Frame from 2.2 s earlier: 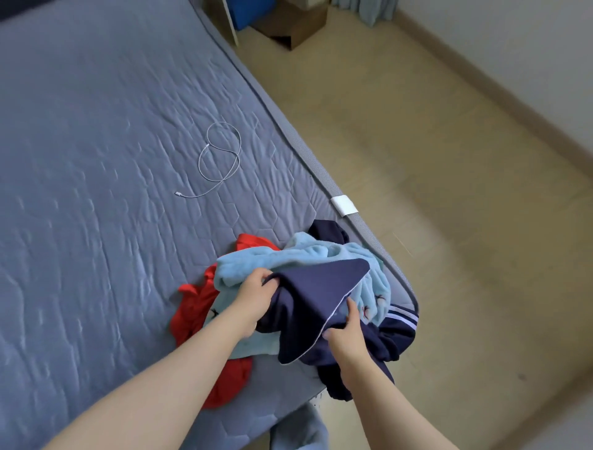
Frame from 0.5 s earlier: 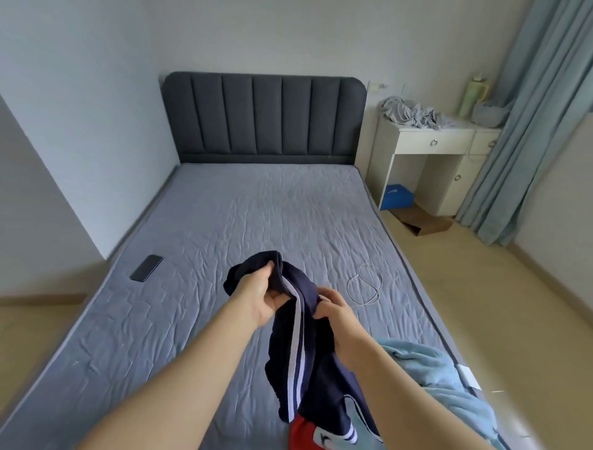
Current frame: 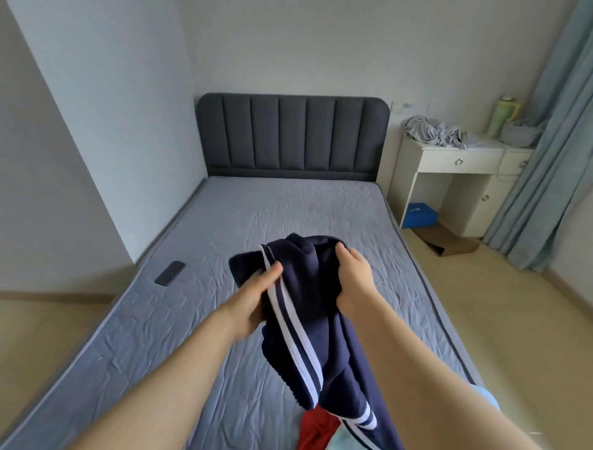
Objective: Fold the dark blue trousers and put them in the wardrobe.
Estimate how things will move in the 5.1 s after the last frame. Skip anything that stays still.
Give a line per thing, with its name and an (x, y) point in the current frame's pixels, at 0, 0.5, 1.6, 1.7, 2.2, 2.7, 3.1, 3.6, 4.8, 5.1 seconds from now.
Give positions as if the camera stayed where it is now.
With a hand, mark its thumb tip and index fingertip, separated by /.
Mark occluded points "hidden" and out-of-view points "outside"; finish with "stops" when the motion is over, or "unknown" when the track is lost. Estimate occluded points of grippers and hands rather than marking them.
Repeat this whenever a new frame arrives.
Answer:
dark blue trousers with white stripes: (313, 329) (290, 337) (305, 348) (304, 347) (290, 343) (278, 337) (269, 324) (265, 324) (249, 179) (249, 175)
left hand: (282, 262)/(297, 272) (261, 262)/(263, 258) (291, 293)/(295, 276) (291, 285)/(293, 274) (271, 279)/(281, 239) (277, 249)/(282, 247) (270, 228)/(269, 221) (224, 256)/(216, 250) (108, 13)/(123, 6) (133, 28)/(142, 40)
right hand: (334, 246)/(327, 261) (317, 265)/(325, 257) (292, 277)/(312, 264) (301, 275)/(316, 268) (309, 301)/(316, 303) (314, 288)/(321, 276) (304, 318)/(312, 310) (327, 276)/(337, 287) (316, 55)/(302, 67) (311, 47)/(299, 61)

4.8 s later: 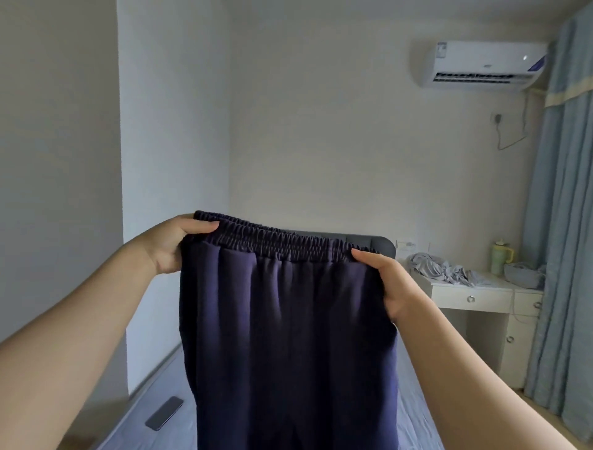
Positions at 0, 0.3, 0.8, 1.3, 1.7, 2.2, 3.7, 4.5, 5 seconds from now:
dark blue trousers with white stripes: (292, 339) (289, 331) (293, 353) (284, 355) (285, 352) (270, 356) (221, 366) outside outside
left hand: (217, 226)/(231, 228) (227, 230)/(231, 238) (286, 243)/(283, 249) (289, 264)/(286, 244) (248, 248)/(256, 238) (229, 243)/(238, 238) (201, 305)/(202, 299) outside outside
right hand: (344, 257)/(334, 262) (339, 246)/(331, 254) (311, 252)/(305, 251) (318, 251)/(304, 244) (298, 251)/(296, 246) (298, 263)/(294, 255) (272, 320)/(276, 316) outside outside

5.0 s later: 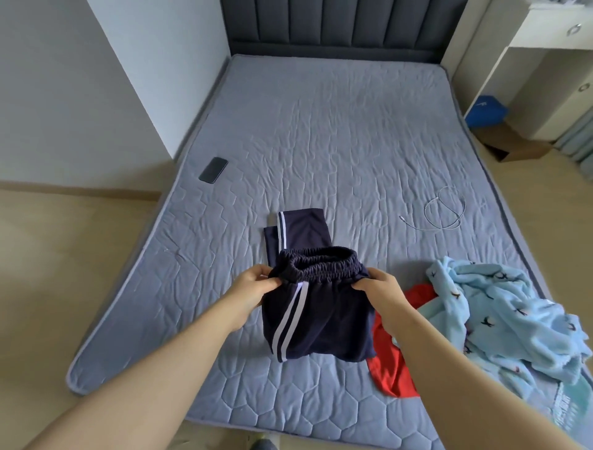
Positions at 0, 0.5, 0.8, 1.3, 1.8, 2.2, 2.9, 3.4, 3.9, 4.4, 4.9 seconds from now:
dark blue trousers with white stripes: (317, 302) (307, 263) (305, 255) (307, 256) (306, 264) (306, 267) (307, 276) (304, 293) (303, 330) (306, 292) (308, 298)
left hand: (277, 280)/(279, 278) (277, 212)/(274, 212) (291, 225)/(280, 206) (302, 317)/(301, 294) (285, 321)/(297, 306) (286, 322)/(290, 325) (285, 318)/(297, 307) (272, 351)/(288, 356) (276, 362)/(277, 363) (288, 266)/(295, 247) (294, 307)/(289, 287)
right hand: (354, 289)/(350, 281) (340, 222)/(336, 215) (321, 236)/(330, 214) (317, 312)/(317, 289) (328, 319)/(315, 299) (331, 316)/(322, 310) (329, 319)/(314, 302) (324, 364)/(308, 357) (327, 368)/(320, 374) (336, 274)/(335, 256) (314, 309)/(327, 290)

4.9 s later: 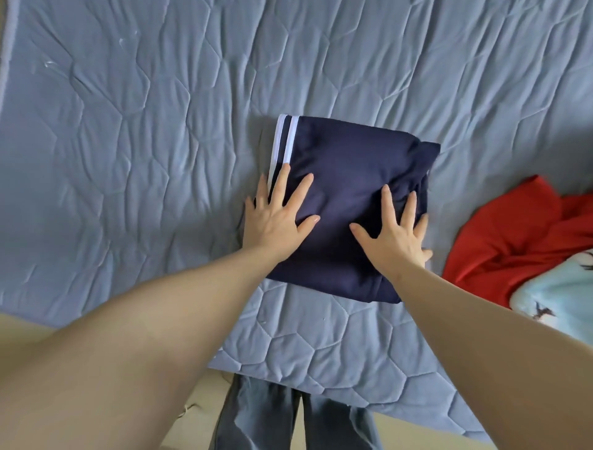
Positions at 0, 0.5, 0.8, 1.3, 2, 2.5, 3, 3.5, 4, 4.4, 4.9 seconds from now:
dark blue trousers with white stripes: (345, 206) (334, 223) (311, 290) (74, 429) hidden hidden hidden hidden hidden hidden hidden
left hand: (314, 215)/(306, 173) (312, 228)/(298, 185) (286, 276)/(269, 227) outside unknown
right hand: (352, 223)/(385, 185) (351, 238)/(376, 199) (340, 280)/(363, 230) (81, 397)/(128, 238) unknown

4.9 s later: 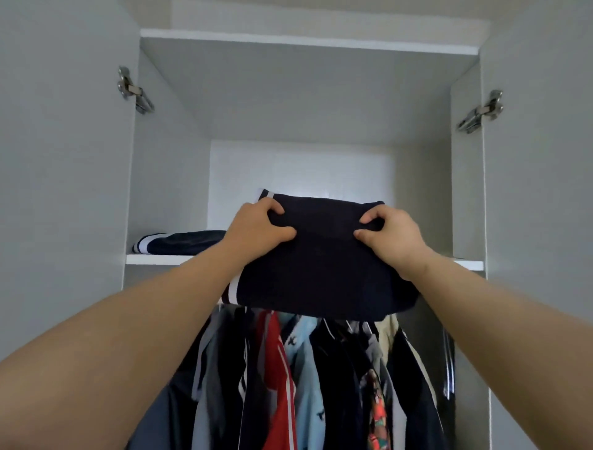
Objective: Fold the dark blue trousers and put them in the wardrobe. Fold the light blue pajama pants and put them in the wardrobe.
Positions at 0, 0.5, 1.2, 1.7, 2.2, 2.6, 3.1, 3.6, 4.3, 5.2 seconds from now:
dark blue trousers with white stripes: (322, 257) (274, 197) (214, 233) (213, 231) (214, 232) (213, 232) (207, 233) (179, 233) hidden hidden
left hand: (294, 229)/(284, 213) (260, 178)/(253, 167) (188, 227)/(190, 225) (194, 219)/(188, 202) (234, 234)/(232, 232) (212, 225)/(200, 225) (203, 225)/(198, 228) (235, 214)/(238, 205) (560, 317)/(570, 309) unknown
right hand: (355, 229)/(359, 221) (301, 179)/(305, 173) (237, 215)/(242, 224) (240, 218)/(243, 217) (249, 206)/(251, 209) (245, 218)/(244, 213) (226, 226)/(231, 237) (268, 220)/(270, 216) outside unknown

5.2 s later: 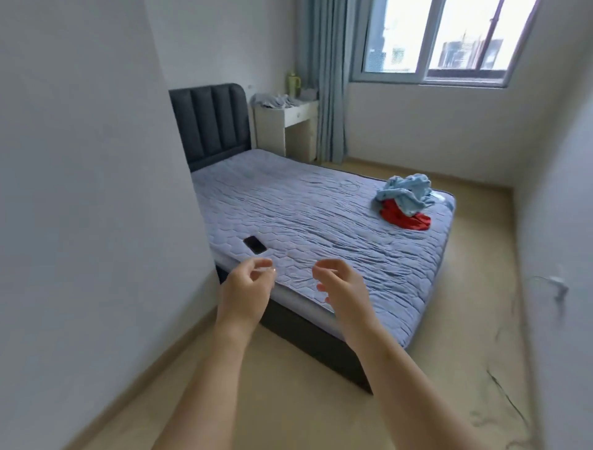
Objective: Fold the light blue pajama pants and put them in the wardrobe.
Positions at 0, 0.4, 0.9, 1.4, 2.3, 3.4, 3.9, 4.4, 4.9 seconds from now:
light blue patterned pajama pants: (406, 192) (406, 192) (406, 192) (406, 192) (406, 192) (417, 195) (422, 186) (427, 177) (435, 182)
left hand: (273, 264)/(277, 261) (382, 238)/(383, 237) (479, 227)/(484, 226) (491, 202)/(495, 202) (441, 169)/(444, 167) (427, 186)/(429, 185) (433, 183)/(423, 178) (431, 165)/(423, 166) (427, 157)/(424, 158)
right hand: (311, 263)/(311, 260) (401, 242)/(401, 241) (497, 240)/(494, 240) (514, 214)/(513, 213) (455, 166)/(455, 166) (431, 182)/(439, 186) (434, 180)/(436, 176) (435, 163)/(430, 162) (433, 175)/(431, 175)

